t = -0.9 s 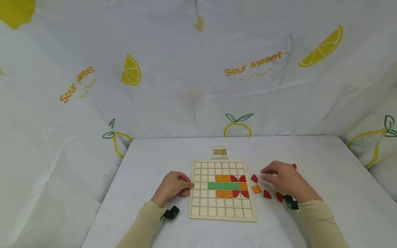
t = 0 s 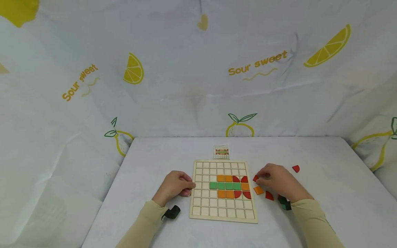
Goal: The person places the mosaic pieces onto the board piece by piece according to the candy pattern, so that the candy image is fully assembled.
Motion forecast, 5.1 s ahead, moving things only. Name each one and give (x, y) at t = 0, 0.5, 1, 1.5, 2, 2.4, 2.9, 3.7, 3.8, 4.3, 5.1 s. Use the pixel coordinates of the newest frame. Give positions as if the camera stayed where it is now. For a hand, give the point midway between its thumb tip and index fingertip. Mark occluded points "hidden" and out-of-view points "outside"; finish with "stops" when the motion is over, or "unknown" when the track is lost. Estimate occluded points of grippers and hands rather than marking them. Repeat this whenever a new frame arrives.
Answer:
red quarter-circle mosaic piece: (256, 178) (256, 178) (256, 178) (256, 178) (256, 176) (258, 176) (257, 176) (217, 176) (215, 177) stops
right hand: (262, 182) (262, 181) (262, 182) (265, 180) (262, 181) (265, 180) (264, 180) (224, 178) (221, 179) stops

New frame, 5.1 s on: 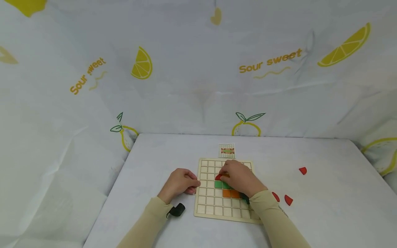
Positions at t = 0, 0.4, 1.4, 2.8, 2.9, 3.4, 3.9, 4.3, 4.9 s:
red quarter-circle mosaic piece: (288, 200) (288, 200) (288, 200) (290, 198) (290, 197) (265, 185) (235, 183) (222, 189) (220, 192)
right hand: (225, 179) (231, 177) (290, 199) (297, 204) (297, 202) (271, 190) (242, 188) (229, 194) (226, 196)

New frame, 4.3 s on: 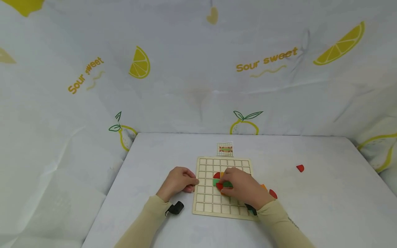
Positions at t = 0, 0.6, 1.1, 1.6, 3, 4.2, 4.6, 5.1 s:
red quarter-circle mosaic piece: (300, 168) (300, 168) (300, 168) (300, 168) (299, 168) (298, 169) (294, 171) (258, 166)
right hand: (226, 190) (223, 193) (222, 193) (222, 193) (306, 170) (300, 173) (296, 174) (261, 170)

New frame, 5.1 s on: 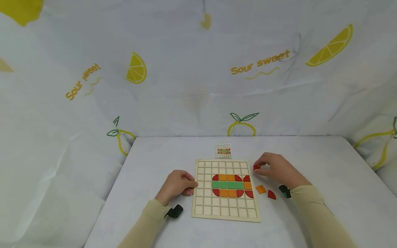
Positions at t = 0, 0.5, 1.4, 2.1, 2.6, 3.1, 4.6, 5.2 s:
red quarter-circle mosaic piece: (256, 167) (235, 172) (228, 181) (227, 180) (226, 179) (215, 175) (208, 177) (208, 177)
right hand: (259, 171) (238, 176) (232, 185) (231, 185) (229, 183) (218, 179) (227, 176) (267, 191)

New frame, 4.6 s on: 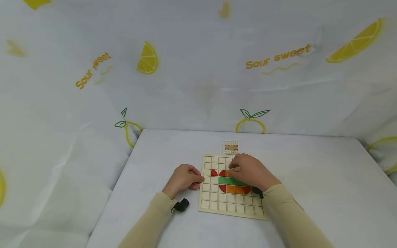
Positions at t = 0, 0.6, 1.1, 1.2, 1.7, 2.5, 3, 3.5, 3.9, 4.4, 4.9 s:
orange square mosaic piece: hidden (269, 187) (269, 188) (269, 187) (270, 186) (238, 176) (221, 177) (215, 179) stops
right hand: (236, 174) (275, 190) (275, 191) (275, 191) (275, 189) (243, 179) (226, 181) (221, 183) stops

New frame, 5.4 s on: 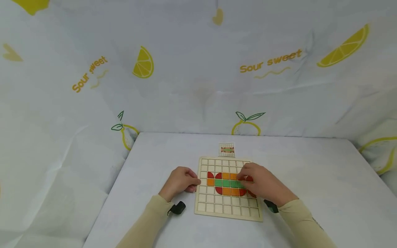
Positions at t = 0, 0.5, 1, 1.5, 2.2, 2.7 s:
red quarter-circle mosaic piece: (275, 195) (275, 195) (278, 196) (271, 192) (231, 182) hidden
right hand: (244, 183) (276, 193) (282, 201) (274, 197) (234, 185) unknown

